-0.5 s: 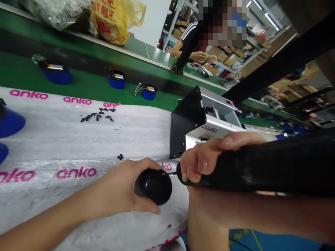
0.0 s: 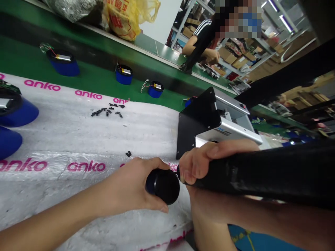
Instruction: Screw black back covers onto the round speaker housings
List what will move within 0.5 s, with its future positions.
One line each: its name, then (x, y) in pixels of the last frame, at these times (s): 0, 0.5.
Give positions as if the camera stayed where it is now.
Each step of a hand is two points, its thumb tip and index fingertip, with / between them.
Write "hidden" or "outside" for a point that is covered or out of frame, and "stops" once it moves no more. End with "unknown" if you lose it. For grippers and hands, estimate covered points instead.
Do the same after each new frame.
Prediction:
left hand: (170, 211)/(172, 176) (166, 205)/(171, 178)

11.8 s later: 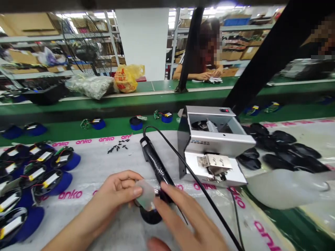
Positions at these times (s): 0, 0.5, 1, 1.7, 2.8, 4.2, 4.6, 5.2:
blue speaker housing with circuit board: (151, 208) (150, 207) (149, 204) (144, 203) (141, 201) (152, 205) stops
small black plastic button: hidden hidden (118, 155) (134, 184) hidden hidden hidden hidden
left hand: (146, 189)/(145, 186) (118, 149)/(118, 152) (120, 155)/(119, 159) (134, 182)/(134, 184) (141, 189)/(140, 191) (155, 196)/(160, 191) (157, 202)/(162, 192) (148, 223)/(158, 187)
right hand: (193, 197)/(183, 177) (153, 206)/(149, 189) (149, 206)/(146, 189) (143, 208)/(139, 192) (148, 209)/(140, 195) unknown

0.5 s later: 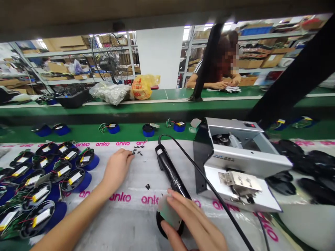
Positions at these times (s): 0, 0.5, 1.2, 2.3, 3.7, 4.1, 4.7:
blue speaker housing with circuit board: (170, 220) (169, 216) (165, 214) (161, 212) (169, 217) stops
small black plastic button: hidden (135, 160) (155, 193) hidden hidden hidden hidden
left hand: (134, 154)/(133, 156) (138, 161)/(136, 164) (156, 191)/(155, 193) (161, 199)/(160, 200) (174, 208)/(177, 203) (175, 215)/(180, 205) (166, 237)/(175, 198)
right hand: (171, 218)/(169, 199) (168, 218)/(166, 199) (162, 219)/(159, 202) (167, 221)/(159, 205) unknown

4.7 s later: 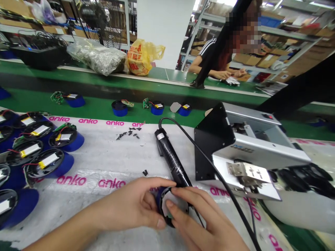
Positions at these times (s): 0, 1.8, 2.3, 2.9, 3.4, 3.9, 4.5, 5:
round black back cover: hidden hidden outside outside (223, 235) (204, 229) (172, 210) (168, 210)
right hand: (181, 219)/(167, 205) (284, 169)/(283, 161) outside outside/(220, 240) (207, 249)/(225, 221) (191, 241)/(203, 204) (170, 234)/(165, 189) (168, 235)/(159, 192)

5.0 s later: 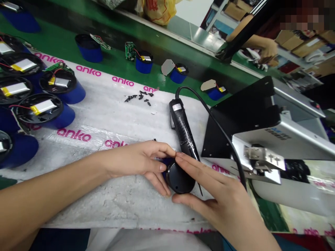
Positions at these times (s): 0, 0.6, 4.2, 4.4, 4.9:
blue speaker housing with circuit board: (177, 174) (175, 180) (184, 184) stops
round black back cover: (181, 176) (180, 183) (190, 187) stops
left hand: (171, 169)/(178, 163) (185, 191)/(192, 174) (193, 215)/(205, 175) (196, 217)/(207, 181) (199, 212)/(208, 186)
right hand: (175, 195)/(176, 160) (190, 169)/(192, 142) unknown

